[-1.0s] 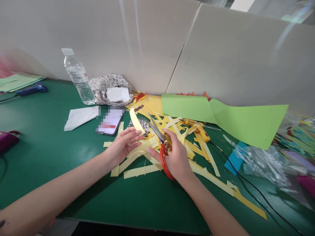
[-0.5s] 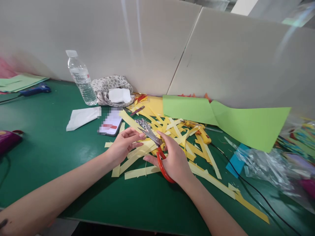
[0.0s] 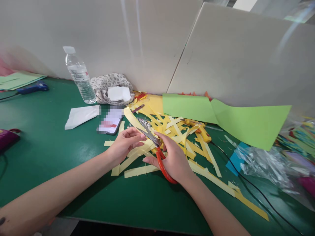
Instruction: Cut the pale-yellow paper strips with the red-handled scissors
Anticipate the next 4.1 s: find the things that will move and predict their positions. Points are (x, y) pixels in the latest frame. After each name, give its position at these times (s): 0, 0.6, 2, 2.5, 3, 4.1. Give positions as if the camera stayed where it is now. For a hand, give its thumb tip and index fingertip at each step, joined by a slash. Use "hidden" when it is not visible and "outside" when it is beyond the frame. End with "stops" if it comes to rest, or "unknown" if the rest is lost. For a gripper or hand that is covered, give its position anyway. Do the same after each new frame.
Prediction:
folded pale-yellow paper strip: (134, 121) (135, 122) (137, 124) (136, 124) (136, 123) (138, 128)
left hand: (145, 136)/(142, 135) (145, 136)/(142, 136) (146, 136)/(143, 134) (145, 135)/(145, 133) (141, 129)/(140, 130) (143, 133)/(142, 135)
right hand: (145, 157)/(154, 133) (147, 157)/(154, 137) (148, 154)/(155, 143) stops

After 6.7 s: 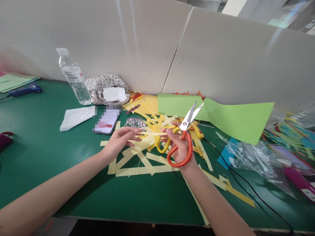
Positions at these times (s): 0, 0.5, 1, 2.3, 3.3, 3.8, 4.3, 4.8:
red-handled scissors: (184, 133) (178, 133) (186, 132) (179, 135) (175, 138) (159, 146) (153, 146) (152, 147)
folded pale-yellow paper strip: (152, 134) (147, 130) (154, 131) (153, 150) (148, 158) (145, 144) (141, 143) (142, 144)
left hand: (139, 131)/(141, 131) (137, 128)/(136, 123) (142, 135)/(141, 137) (150, 160)/(152, 150) (150, 150)/(147, 151) (143, 137)/(141, 137) (135, 128)/(133, 128) (137, 132)/(135, 130)
right hand: (167, 130)/(172, 120) (161, 134)/(168, 122) (168, 129)/(177, 122) (162, 134)/(169, 123) (156, 143)/(163, 128) (145, 153)/(148, 137) (137, 159)/(151, 132) (136, 159)/(149, 134)

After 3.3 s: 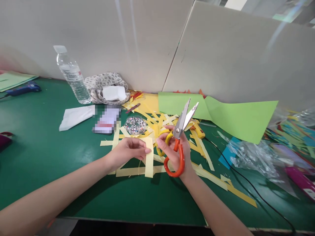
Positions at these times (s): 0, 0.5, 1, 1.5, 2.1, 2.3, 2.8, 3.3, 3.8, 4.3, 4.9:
red-handled scissors: (177, 138) (160, 146) (153, 146) (153, 147) (154, 148) (154, 148) (154, 148) (155, 147) (155, 145) (155, 145) (159, 144)
folded pale-yellow paper strip: (149, 158) (146, 144) (141, 143) (143, 144) (142, 145) (140, 145) (140, 144) (141, 142) stops
left hand: (151, 150)/(148, 151) (144, 137)/(142, 137) (135, 128)/(134, 127) (137, 132)/(135, 130) (138, 133)/(137, 131) (138, 132)/(137, 132) (138, 132)/(136, 132) (138, 131)/(136, 133) (138, 131)/(137, 133) (140, 135)/(140, 136) (138, 130)/(136, 131)
right hand: (157, 143)/(164, 128) (146, 153)/(149, 137) (138, 159)/(151, 131) (137, 159)/(150, 133) (138, 159)/(151, 137) (138, 160)/(150, 138) (140, 157)/(151, 139) (143, 153)/(152, 137) (143, 152)/(153, 137) (146, 151)/(153, 137) (147, 151)/(152, 136)

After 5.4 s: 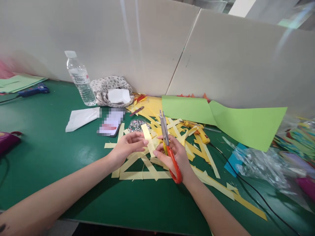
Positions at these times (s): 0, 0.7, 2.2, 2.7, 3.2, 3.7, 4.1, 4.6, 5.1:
red-handled scissors: (168, 146) (159, 150) (160, 151) (160, 151) (165, 146) (168, 146) (164, 147) (159, 149) (159, 150)
folded pale-yellow paper strip: (148, 140) (143, 140) (145, 139) (145, 139) (142, 134) (147, 136) (139, 131) (134, 129) (133, 127)
right hand: (153, 152)/(158, 140) (146, 158)/(156, 136) (148, 160)/(156, 144) (148, 161)/(156, 146) (153, 152)/(163, 135) (155, 152)/(158, 139) (152, 153)/(159, 137) (148, 157)/(156, 138) (148, 157)/(155, 139)

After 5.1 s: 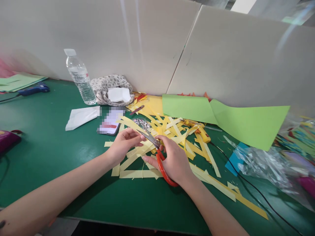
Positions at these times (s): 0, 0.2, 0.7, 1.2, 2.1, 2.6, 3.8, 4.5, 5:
red-handled scissors: (159, 149) (159, 149) (159, 149) (159, 149) (159, 149) (160, 149) (158, 149) (175, 137) (175, 136)
folded pale-yellow paper strip: (133, 125) (133, 125) (133, 126) (134, 121) (135, 123) (137, 123) (137, 125) (154, 144) (157, 149)
left hand: (145, 137)/(143, 136) (145, 136)/(143, 136) (146, 137)/(143, 138) (145, 136)/(143, 138) (145, 137)/(143, 138) (146, 136)/(144, 133) (146, 138)/(144, 136) (147, 149)/(148, 144) (144, 157)/(141, 153)
right hand: (148, 156)/(155, 138) (148, 156)/(155, 139) (149, 155)/(156, 143) (149, 155)/(156, 143) (150, 153)/(157, 145) (151, 151)/(158, 144) (148, 153)/(157, 145) (167, 137)/(174, 129) (175, 136)/(178, 124)

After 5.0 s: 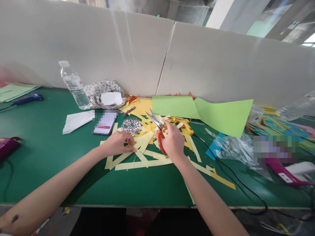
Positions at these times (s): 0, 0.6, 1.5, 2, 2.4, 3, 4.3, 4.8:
long pale-yellow paper strip: (127, 153) (127, 130) (142, 134) (142, 130) (144, 135) (144, 136) (147, 141) (147, 144)
left hand: (135, 149)/(133, 146) (128, 122)/(127, 124) (140, 135)/(137, 135) (140, 138)/(135, 138) (141, 144)/(138, 142) (142, 143)/(132, 140) (144, 155)/(137, 147) (144, 157)/(146, 153)
right hand: (160, 130)/(163, 119) (159, 132)/(164, 118) (141, 145)/(142, 147) (143, 137)/(147, 140) (145, 136)/(150, 134) (145, 137)/(155, 134) (153, 129)/(161, 132) (153, 129)/(160, 132)

